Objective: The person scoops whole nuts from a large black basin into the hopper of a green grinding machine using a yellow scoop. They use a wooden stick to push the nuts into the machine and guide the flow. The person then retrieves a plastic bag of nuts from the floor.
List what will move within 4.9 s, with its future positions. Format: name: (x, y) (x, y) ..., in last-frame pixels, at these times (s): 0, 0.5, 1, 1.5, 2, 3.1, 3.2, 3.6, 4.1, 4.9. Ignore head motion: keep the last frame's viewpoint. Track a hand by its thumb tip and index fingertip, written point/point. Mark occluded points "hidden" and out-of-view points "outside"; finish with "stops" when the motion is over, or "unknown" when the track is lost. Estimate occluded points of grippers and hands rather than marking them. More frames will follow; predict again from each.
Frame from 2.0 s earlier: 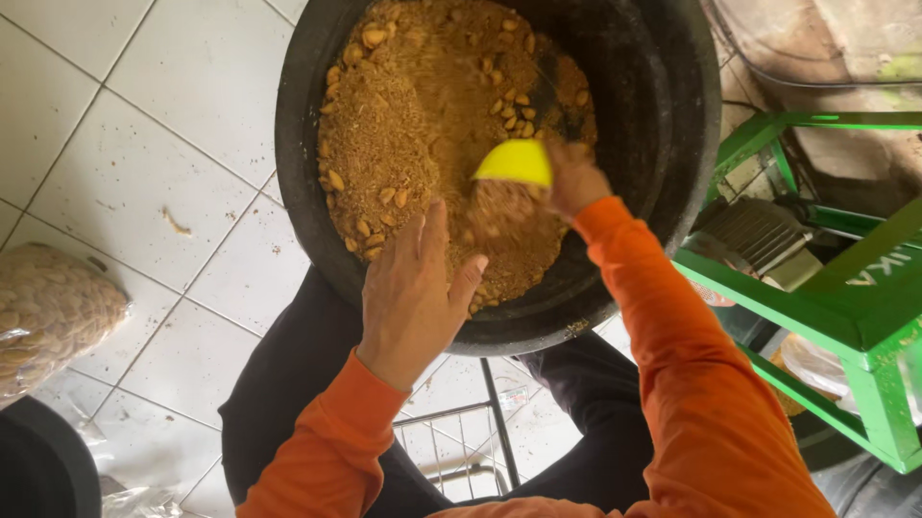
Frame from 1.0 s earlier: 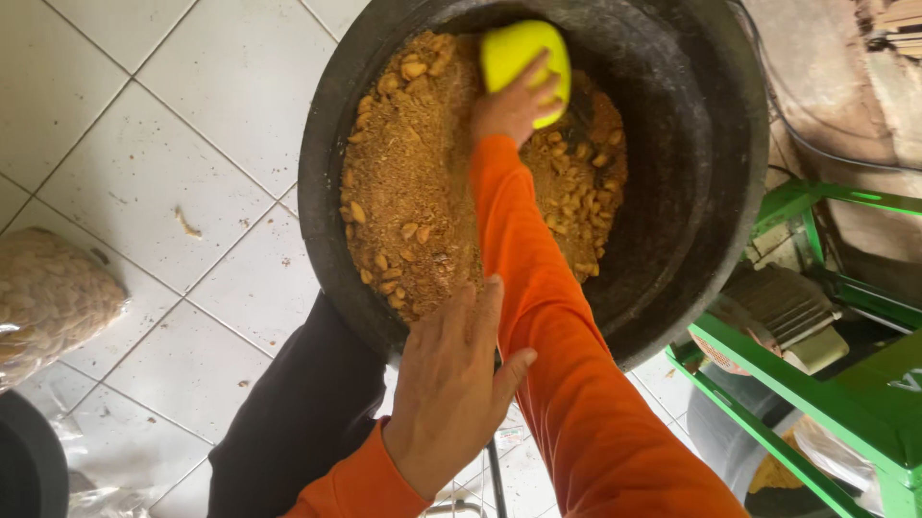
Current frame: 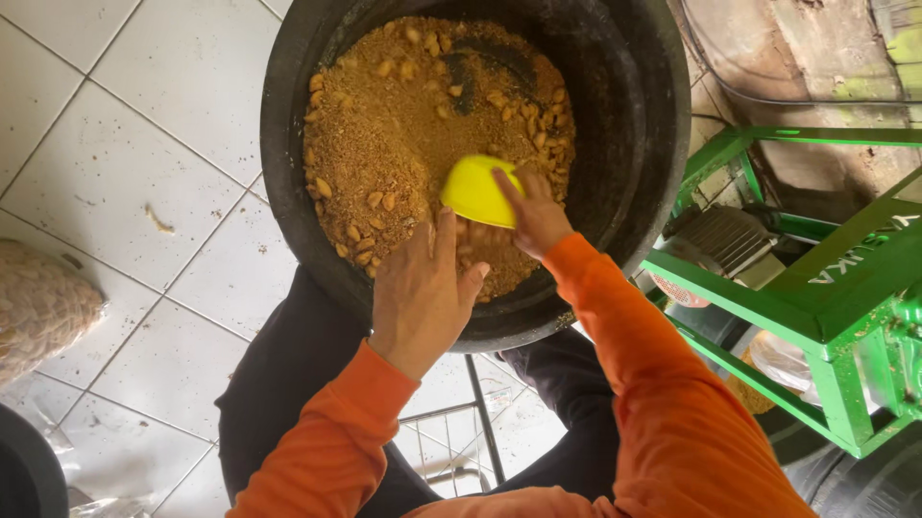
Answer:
yellow plastic scoop: (483, 191) (564, 151) (508, 212) (479, 227) (523, 69) (491, 185) (515, 136) (550, 153) (515, 267) (488, 240)
left hand: (485, 268)/(447, 203) (487, 258)/(451, 194) (409, 225)/(363, 168) (357, 195)/(303, 146) (383, 201)/(333, 147) (381, 213)/(330, 156) (380, 214)/(330, 158) (383, 210)/(335, 151) (350, 199)/(296, 143) (315, 191)/(311, 156)
right hand: (528, 217)/(498, 162) (574, 188)/(591, 132) (509, 246)/(532, 202) (497, 280)/(536, 242) (553, 110)/(546, 43) (519, 230)/(546, 199) (546, 183)/(566, 138) (561, 194)/(561, 141) (522, 281)/(546, 254) (530, 282)/(575, 305)

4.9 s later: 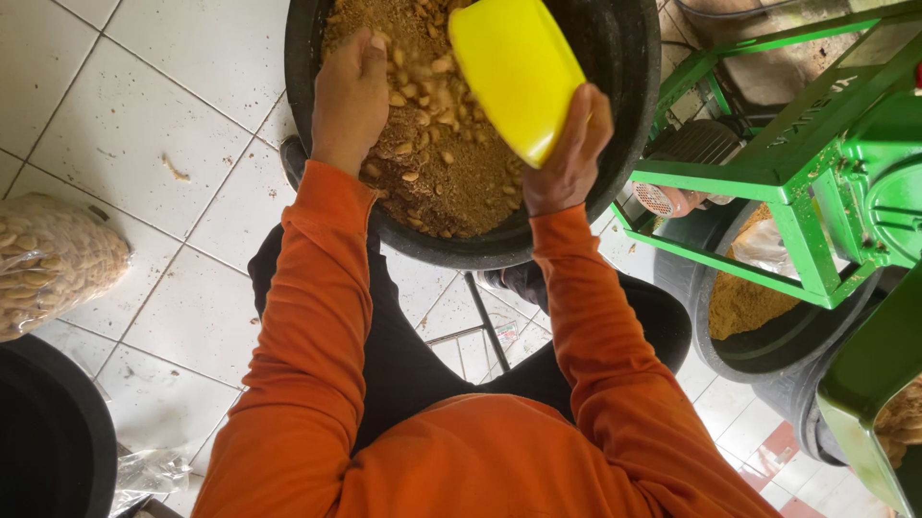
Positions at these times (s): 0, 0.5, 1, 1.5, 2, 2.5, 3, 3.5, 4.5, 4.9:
yellow plastic scoop: (516, 75) (512, 104) (541, 17) outside stops
left hand: (375, 43)/(364, 30) (369, 2)/(394, 33) (404, 3)/(407, 38) (373, 13)/(356, 42) (408, 26)/(395, 41) (458, 51)/(441, 44) (385, 175)/(382, 175) (207, 150)/(194, 137) outside (906, 202)/(893, 210)
right hand: (552, 116)/(592, 90) (558, 130)/(549, 78) (562, 74)/(562, 61) (499, 122)/(498, 119) (482, 61)/(486, 59) (499, 80)/(499, 83) (469, 206)/(468, 187) outside outside outside

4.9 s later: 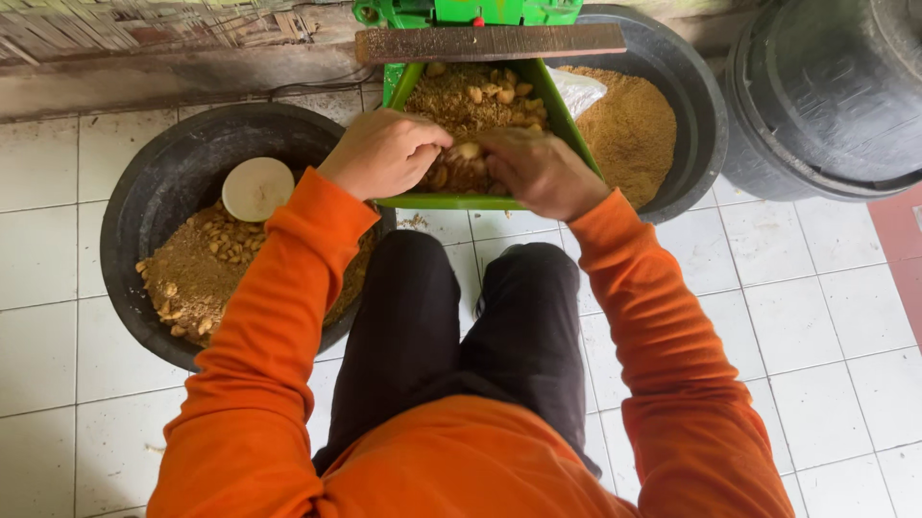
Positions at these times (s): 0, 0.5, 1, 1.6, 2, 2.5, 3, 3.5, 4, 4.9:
flat wooden stick: (490, 42) (490, 42) (530, 54) (596, 126) (568, 129) (571, 128) (556, 108) (548, 116) (606, 114) (556, 121)
left hand: (430, 140)/(445, 143) (435, 142)/(447, 124) (460, 138)/(466, 122) (459, 97)/(442, 105) (447, 118)/(432, 125) (464, 111)/(427, 129) (471, 116)/(479, 106) (463, 128)/(467, 118) (465, 105)/(445, 114) (438, 94)/(430, 105)
right hand: (488, 157)/(478, 130) (545, 85)/(551, 27) (614, 96)/(615, 73) (619, 159)/(629, 139) (595, 186)/(602, 169) (588, 175)/(600, 164) (567, 165)/(579, 147) (575, 185)/(582, 165) (630, 166)/(641, 148) (566, 181)/(575, 157)

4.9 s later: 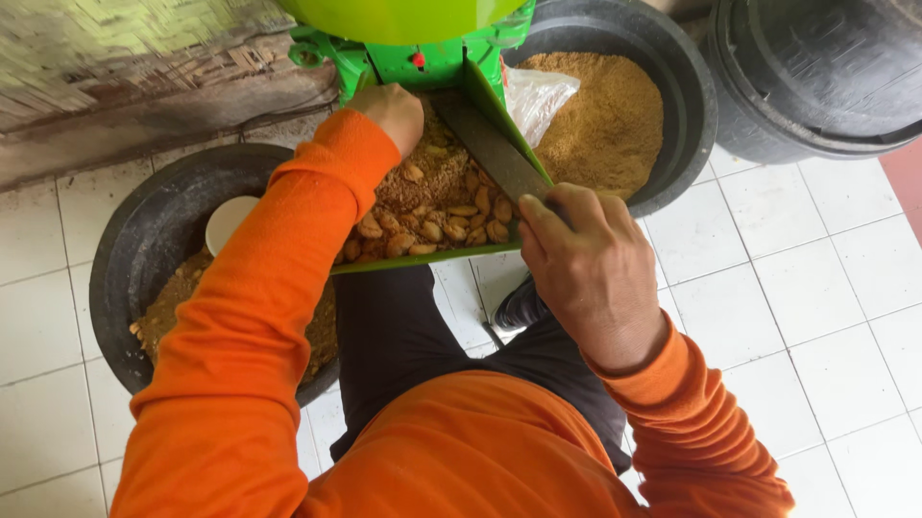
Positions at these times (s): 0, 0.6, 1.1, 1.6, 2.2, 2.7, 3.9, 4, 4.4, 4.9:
flat wooden stick: (497, 152) (498, 159) (588, 215) (534, 177) (486, 142) (505, 155) (542, 173) (530, 160) (514, 155) (499, 155)
left hand: (393, 121)/(388, 133) (402, 129)/(404, 136) (415, 133)/(461, 123) (410, 143)/(428, 140) (422, 152)/(421, 141) (423, 156)/(422, 146) (433, 164)/(454, 148) (434, 164)/(455, 148) (434, 166)/(452, 146) (433, 165)/(449, 143)
right hand: (519, 213)/(524, 187) (525, 241)/(527, 203) (664, 295)/(665, 251) (564, 244)/(565, 204) (511, 208)/(516, 176) (549, 227)/(553, 190) (601, 268)/(609, 234) (584, 246)/(590, 211) (556, 231)/(561, 193) (528, 236)/(536, 201)

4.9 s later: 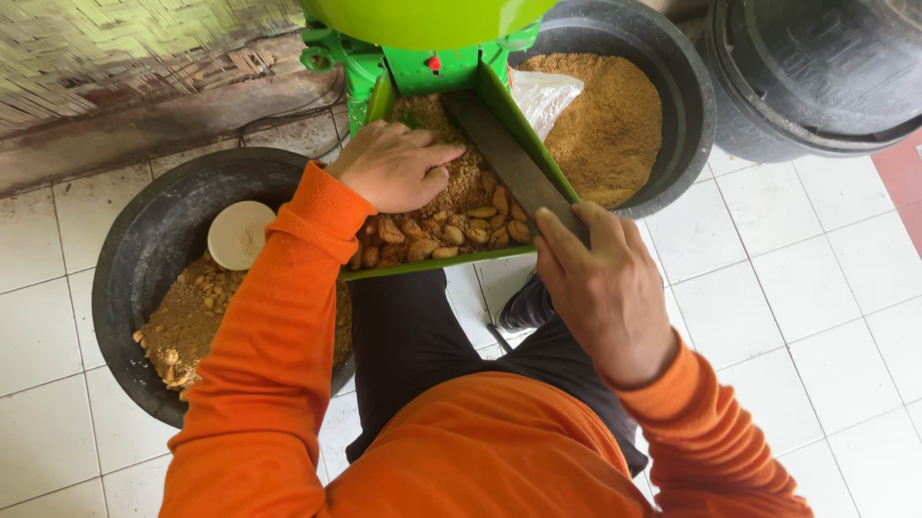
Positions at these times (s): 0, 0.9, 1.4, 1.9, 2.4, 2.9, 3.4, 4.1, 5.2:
flat wooden stick: (509, 160) (512, 164) (571, 187) (546, 180) (504, 152) (617, 214) (543, 178) (538, 172) (496, 148)
right hand: (537, 239)/(545, 205) (549, 247)/(554, 212) (644, 271)/(647, 236) (596, 249)/(598, 217) (524, 217)/(528, 186) (695, 272)/(691, 234) (601, 253)/(604, 225) (599, 258)/(600, 223) (535, 214)/(538, 180)

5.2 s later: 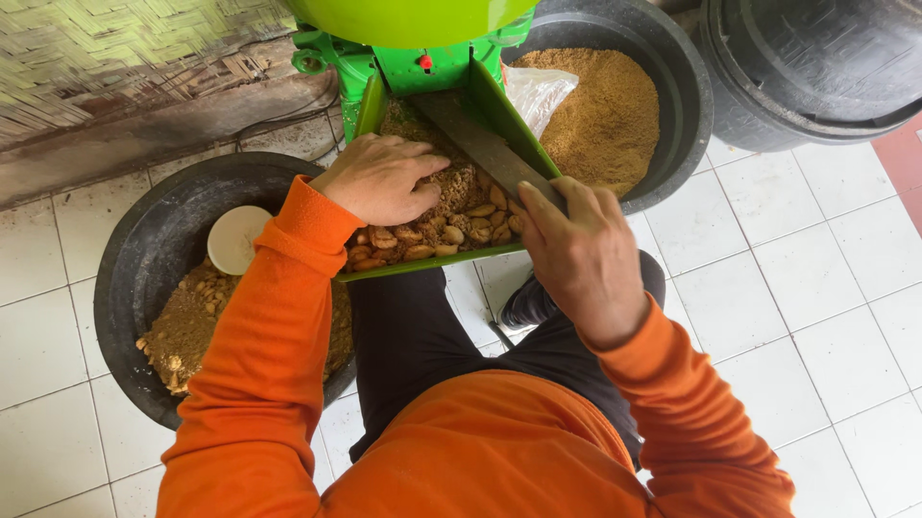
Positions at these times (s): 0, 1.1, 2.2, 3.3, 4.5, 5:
flat wooden stick: (487, 150) (509, 166) (502, 155) (611, 208) (498, 155) (516, 157)
right hand: (528, 214)/(530, 180) (543, 245)/(550, 220) (536, 227)/(542, 194) (684, 267)/(685, 226) (528, 225)/(535, 196) (564, 229)/(565, 196)

